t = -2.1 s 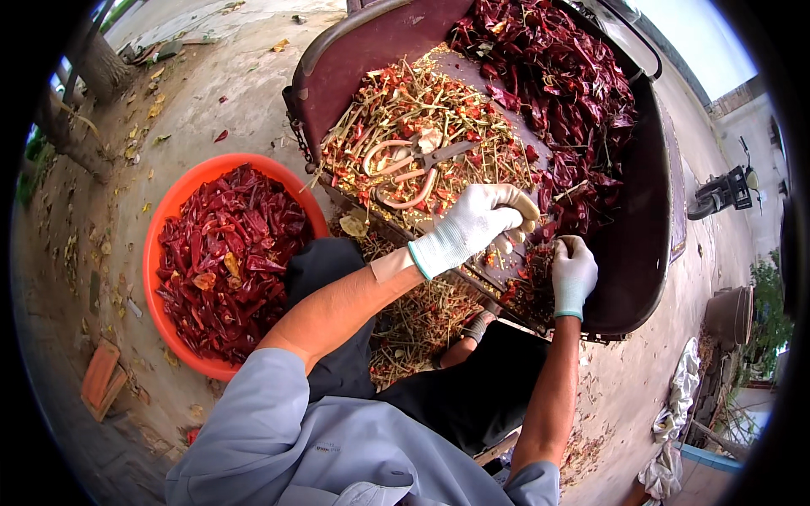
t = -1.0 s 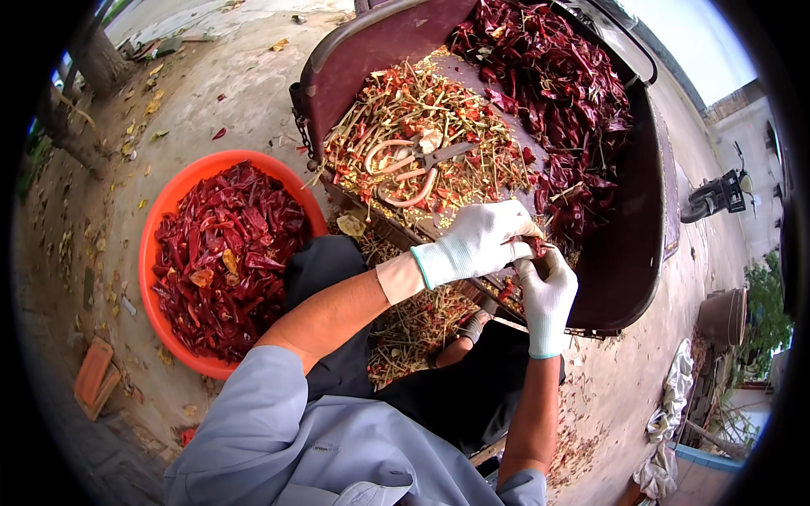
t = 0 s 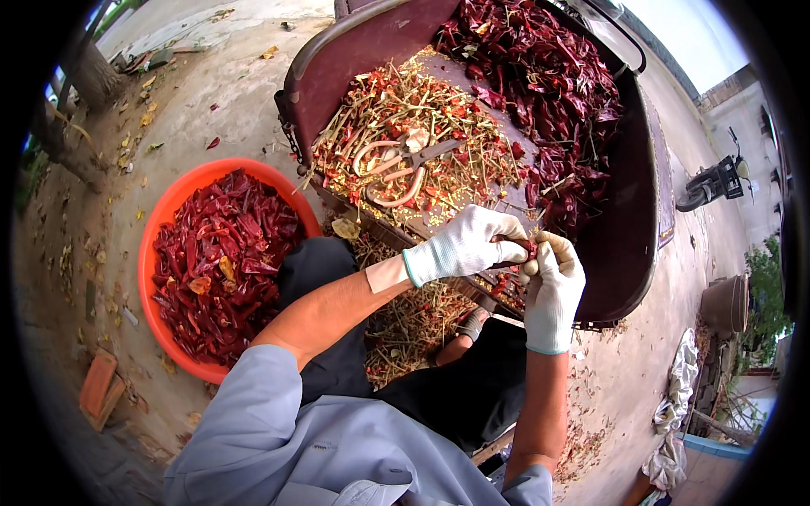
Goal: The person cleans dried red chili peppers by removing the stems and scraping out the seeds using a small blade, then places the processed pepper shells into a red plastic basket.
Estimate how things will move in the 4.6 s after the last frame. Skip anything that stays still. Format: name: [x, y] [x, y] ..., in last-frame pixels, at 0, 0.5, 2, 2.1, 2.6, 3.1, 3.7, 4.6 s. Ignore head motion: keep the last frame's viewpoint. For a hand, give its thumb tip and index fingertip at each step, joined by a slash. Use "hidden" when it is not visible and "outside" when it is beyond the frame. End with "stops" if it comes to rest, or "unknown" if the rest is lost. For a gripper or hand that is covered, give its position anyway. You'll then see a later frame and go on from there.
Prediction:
bunch of dried red chili peppers: [516, 248] [490, 210] [504, 211] [500, 215] [517, 259] [510, 263] [499, 228] [517, 240]
dark red dried chili pepper: hidden hidden [559, 215] [551, 218] [523, 259] hidden hidden hidden
left hand: [521, 255]/[522, 247] [496, 182]/[519, 178] [518, 220]/[517, 211] [519, 224]/[519, 207] [526, 286]/[537, 234] [508, 263]/[515, 247] [522, 224]/[515, 225] [530, 262]/[533, 232]
right hand: [543, 244]/[539, 236] [540, 214]/[538, 201] [581, 219]/[584, 217] [575, 224]/[579, 221] [539, 249]/[543, 250] [527, 258]/[530, 249] [550, 211]/[549, 200] [522, 262]/[532, 256]

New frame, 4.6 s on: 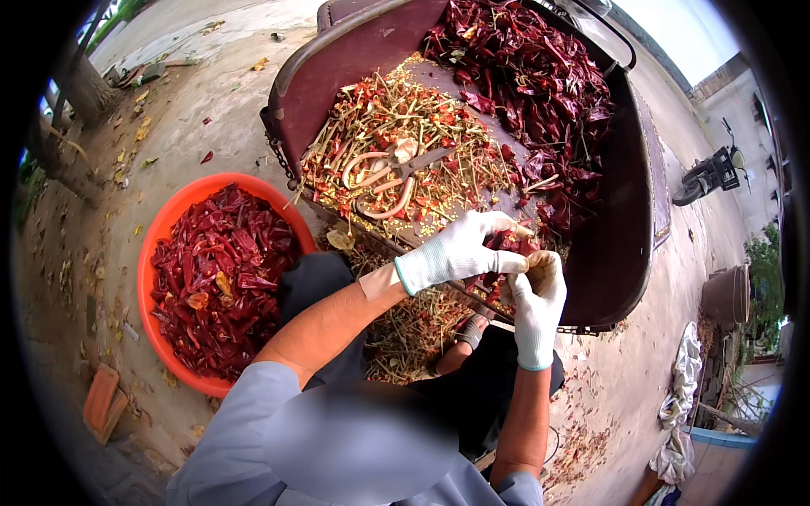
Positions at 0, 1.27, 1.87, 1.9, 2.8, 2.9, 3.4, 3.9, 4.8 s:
bunch of dried red chili peppers: [509, 247] [485, 226] [485, 218] [487, 218] [487, 227] [482, 216] [485, 222] [482, 218] [486, 237]
short dried red chili pepper: hidden hidden hidden hidden hidden hidden [525, 227] [526, 222] [519, 252]
left hand: [522, 270]/[525, 238] [504, 228]/[503, 216] [500, 230]/[498, 219] [498, 228]/[496, 216] [508, 228]/[508, 213] [505, 214]/[508, 199] [504, 219]/[504, 204] [500, 214]/[498, 203] [508, 236]/[508, 232]
right hand: [515, 269]/[525, 262] [541, 216]/[538, 203] [537, 211]/[538, 208] [539, 214]/[540, 211] [541, 240]/[542, 237] [511, 270]/[512, 264] [515, 232]/[527, 224] [523, 235]/[529, 231] [516, 260]/[520, 257]

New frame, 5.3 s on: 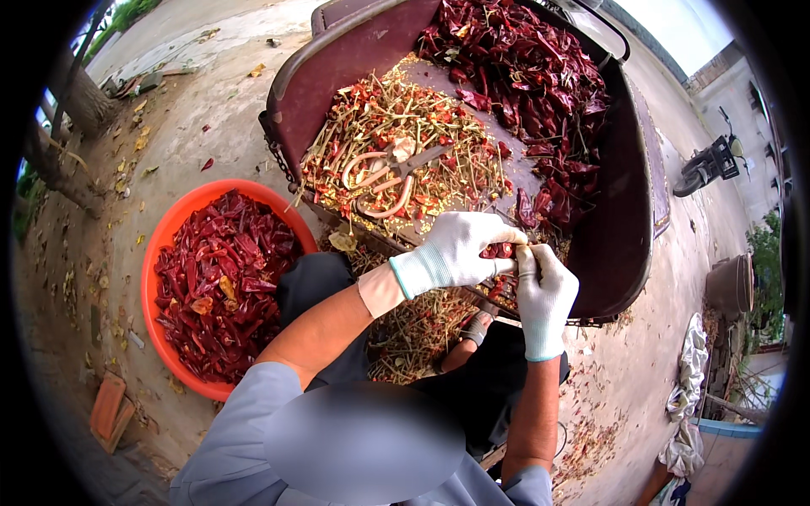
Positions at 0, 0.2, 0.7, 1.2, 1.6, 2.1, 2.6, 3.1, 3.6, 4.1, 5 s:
bunch of dried red chili peppers: [497, 253] [498, 260] [495, 260] [487, 232] [504, 255] [499, 251] [498, 264] [493, 264] [486, 245] [474, 232] [493, 276]
left hand: [515, 262]/[520, 240] [507, 258]/[512, 247] [514, 255]/[514, 250] [506, 228]/[507, 223] [515, 259]/[534, 225] [512, 252]/[514, 238] [521, 276]/[524, 253] [519, 267]/[522, 251] [511, 222]/[517, 218] [497, 204]/[493, 213] [504, 292]/[515, 255]
right hand: [525, 250]/[526, 254] [523, 251]/[525, 256] [567, 244]/[551, 244] [532, 231]/[540, 223] [531, 253]/[528, 250] [519, 264]/[525, 244] [526, 263]/[529, 251] [537, 251]/[532, 243] [547, 240]/[546, 231] [523, 225]/[528, 226] [491, 294]/[516, 257]

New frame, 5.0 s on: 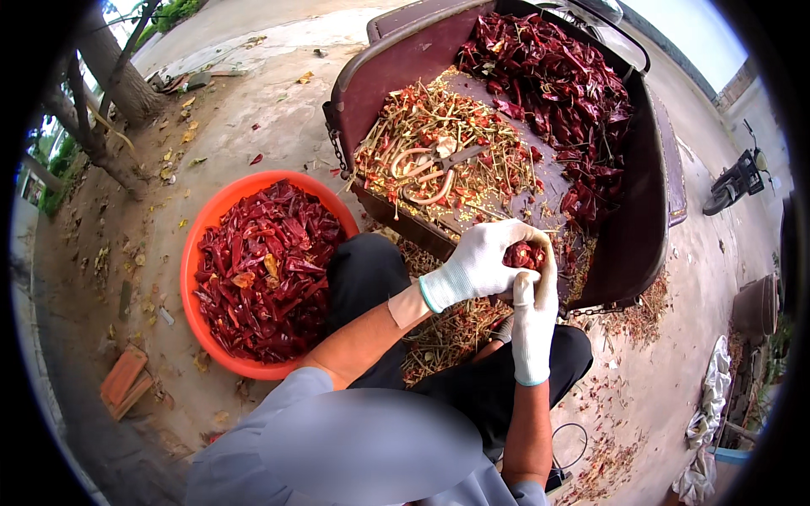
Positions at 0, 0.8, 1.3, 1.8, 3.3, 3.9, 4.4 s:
bunch of dried red chili peppers: [523, 257] [493, 291] [471, 292] [459, 294] hidden hidden hidden
left hand: [532, 273]/[543, 238] [501, 308]/[511, 246] [489, 299]/[491, 277] [478, 304]/[482, 283] [532, 164]/[530, 155] [545, 190]/[542, 187] [533, 168]/[535, 190]
right hand: [521, 272]/[544, 243] [498, 304]/[524, 267] [482, 328]/[511, 279] [486, 305]/[497, 289] [520, 216]/[509, 214] [544, 206]/[553, 197] [546, 202]/[535, 201]

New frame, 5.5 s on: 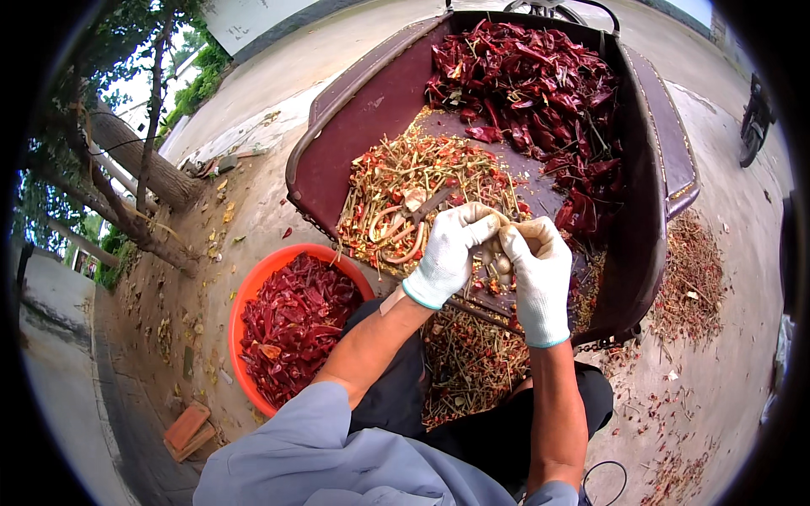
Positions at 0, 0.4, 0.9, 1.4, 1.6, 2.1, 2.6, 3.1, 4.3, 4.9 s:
handful of dried red chili peppers: hidden hidden hidden hidden hidden hidden hidden [547, 225] [523, 234] [521, 245]
left hand: [493, 217]/[505, 223] [444, 225]/[463, 231] [374, 207]/[384, 209] [567, 319]/[581, 296] [557, 294]/[570, 277] [553, 213]/[543, 201] [522, 195]/[518, 190] [510, 216]/[513, 216] [509, 233]/[514, 215] [505, 244]/[515, 230]
right hand: [508, 228]/[509, 234] [468, 240]/[471, 245] [405, 320]/[404, 313] [420, 303]/[405, 298] [432, 283]/[423, 281] [471, 249]/[462, 263] [512, 232]/[498, 223] [539, 227]/[529, 226] [519, 249]/[534, 204] [520, 246]/[525, 228]

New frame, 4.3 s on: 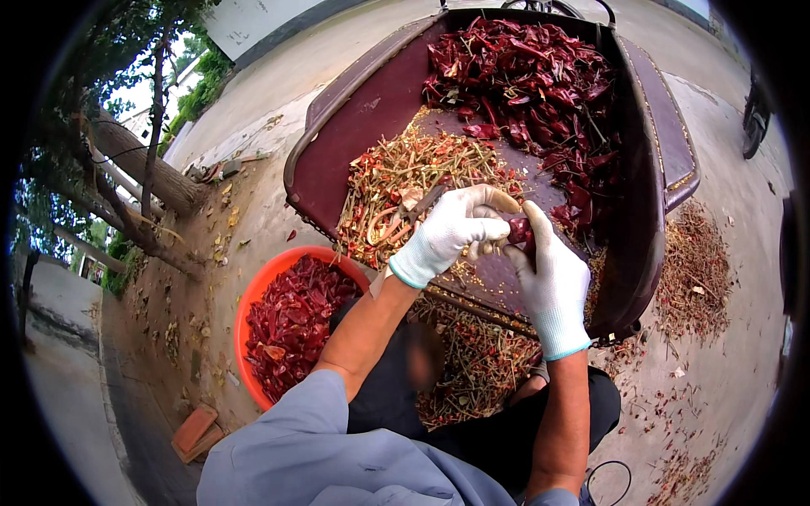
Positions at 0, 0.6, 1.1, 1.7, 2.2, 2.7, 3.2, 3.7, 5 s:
handful of dried red chili peppers: [519, 231] [517, 242] [494, 246] [483, 255] [491, 251] [527, 231] [515, 246] [509, 246] [536, 226]
left hand: [505, 230]/[511, 213] [501, 242]/[511, 228] [472, 191]/[487, 206] [546, 207]/[546, 199] [550, 211]/[547, 205] [515, 211]/[515, 201] [500, 181]/[507, 176] [577, 216]/[566, 213] [516, 214]/[519, 209]
right hand: [516, 247]/[529, 200] [517, 244]/[521, 226] [486, 256]/[486, 237] [474, 260]/[471, 242] [481, 255]/[483, 240] [546, 216]/[527, 215] [517, 228]/[503, 234] [496, 244]/[497, 258] [530, 238]/[545, 202]

